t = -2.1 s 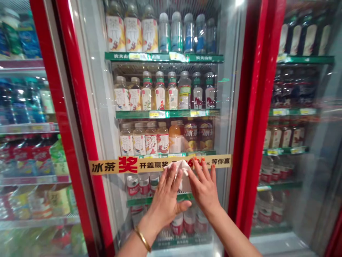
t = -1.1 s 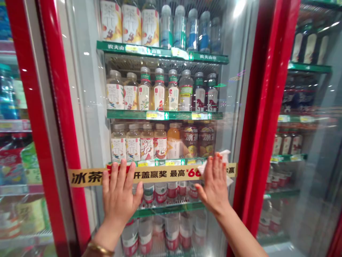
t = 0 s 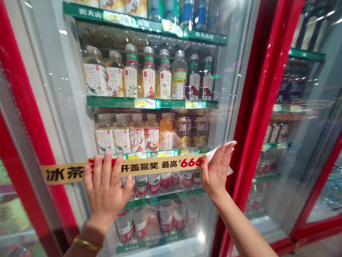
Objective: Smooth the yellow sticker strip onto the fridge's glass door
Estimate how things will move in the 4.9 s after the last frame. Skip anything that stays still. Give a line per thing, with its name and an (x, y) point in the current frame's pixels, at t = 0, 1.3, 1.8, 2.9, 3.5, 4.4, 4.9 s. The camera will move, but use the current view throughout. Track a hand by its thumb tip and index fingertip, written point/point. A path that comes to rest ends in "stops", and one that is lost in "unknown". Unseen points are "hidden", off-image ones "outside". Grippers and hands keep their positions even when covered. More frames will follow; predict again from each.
white tissue: (219, 160) (191, 187) (207, 173) (210, 123) (191, 113) (216, 162) (204, 176)
left hand: (129, 175)/(119, 159) (133, 176)/(119, 160) (134, 176)/(119, 161) (135, 174)/(120, 159) (119, 169)/(106, 150) (119, 170)/(108, 153) (118, 205)/(114, 191)
right hand: (198, 163)/(216, 150) (177, 192)/(178, 173) (190, 176)/(193, 159) (187, 126)/(205, 103) (174, 117)/(182, 88) (195, 163)/(210, 147) (186, 182)/(201, 167)

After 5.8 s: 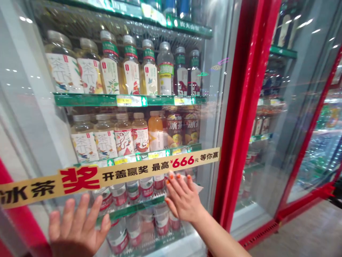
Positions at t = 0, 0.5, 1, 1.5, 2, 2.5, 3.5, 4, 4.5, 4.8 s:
white tissue: (185, 190) (201, 174) (207, 160) (213, 154) (213, 152) (203, 145) (171, 141) (165, 165) (160, 152) (205, 74)
left hand: (108, 214)/(101, 200) (112, 211)/(101, 200) (112, 211)/(101, 199) (110, 209)/(100, 199) (108, 209)/(101, 199) (108, 209)/(100, 200) (111, 210)/(101, 200) (105, 208)/(96, 200) (93, 180)/(66, 162) (93, 180)/(66, 162)
right hand: (173, 189)/(175, 173) (181, 172)/(184, 156) (186, 162)/(193, 145) (190, 157)/(202, 139) (191, 154)/(203, 136) (185, 150)/(200, 130) (158, 152)/(157, 126) (154, 170)/(144, 148) (153, 157)/(135, 141) (176, 73)/(189, 38)

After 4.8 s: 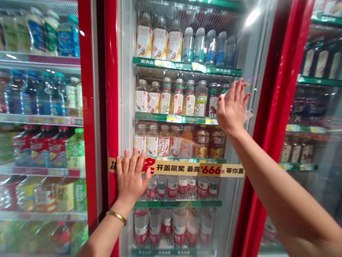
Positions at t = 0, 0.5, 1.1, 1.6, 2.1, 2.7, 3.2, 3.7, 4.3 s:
white tissue: (235, 107) (202, 87) (191, 78) (247, 107) (245, 154) (232, 195) (228, 201) (225, 192) (210, 181)
right hand: (213, 104)/(225, 84) (173, 89)/(177, 67) (159, 81)/(166, 58) (222, 106)/(236, 85) (222, 153)/(233, 138) (214, 191)/(231, 181) (211, 199)/(228, 190) (210, 187)/(228, 179) (194, 184)/(203, 171)

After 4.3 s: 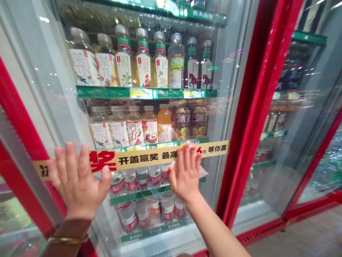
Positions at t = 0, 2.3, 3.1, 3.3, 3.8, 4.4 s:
white tissue: (190, 164) (227, 153) (222, 150) (175, 177) (181, 167) (193, 170)
left hand: (109, 166)/(85, 149) (111, 169)/(83, 149) (129, 194)/(121, 184) (129, 195)/(120, 185) (129, 195)/(120, 185) (126, 202)/(117, 192)
right hand: (173, 169)/(181, 154) (206, 156)/(223, 142) (203, 149)/(221, 133) (158, 182)/(152, 164) (164, 170)/(166, 153) (173, 176)/(168, 160)

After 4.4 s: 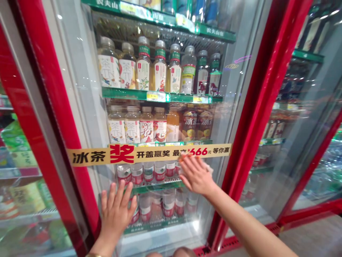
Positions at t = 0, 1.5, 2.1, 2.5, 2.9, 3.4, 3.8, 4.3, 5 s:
white tissue: (200, 167) (129, 162) (217, 149) (188, 182) (173, 190) (178, 182) (189, 169) (188, 155) (199, 158)
left hand: (137, 193)/(132, 182) (132, 199)/(131, 188) stops
right hand: (180, 172)/(179, 157) (111, 176)/(89, 169) (199, 142)/(215, 126) (172, 184)/(178, 172) (158, 194)/(160, 179) (162, 188)/(165, 173) (171, 169)/(180, 153) (169, 159)/(178, 142) (178, 164)/(177, 148)

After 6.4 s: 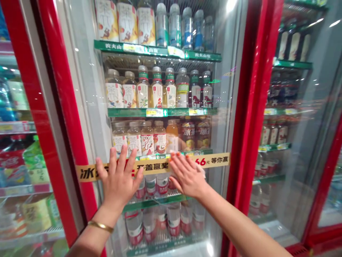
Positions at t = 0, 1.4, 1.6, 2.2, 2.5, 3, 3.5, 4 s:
white tissue: (192, 168) (165, 148) (187, 81) (142, 93) (138, 141) (101, 140) (102, 139) (115, 150)
left hand: (142, 166)/(136, 150) (133, 173)/(119, 158) (133, 173)/(116, 157) (129, 176)/(112, 161) (110, 161)/(95, 138) (120, 145)/(95, 125) (123, 148)/(96, 127) (128, 154)/(118, 133)
right hand: (171, 173)/(169, 158) (146, 164)/(125, 153) (158, 86)/(159, 57) (109, 97)/(100, 69) (112, 153)/(101, 128) (189, 140)/(190, 118) (196, 146)/(207, 128) (199, 160)/(208, 144)

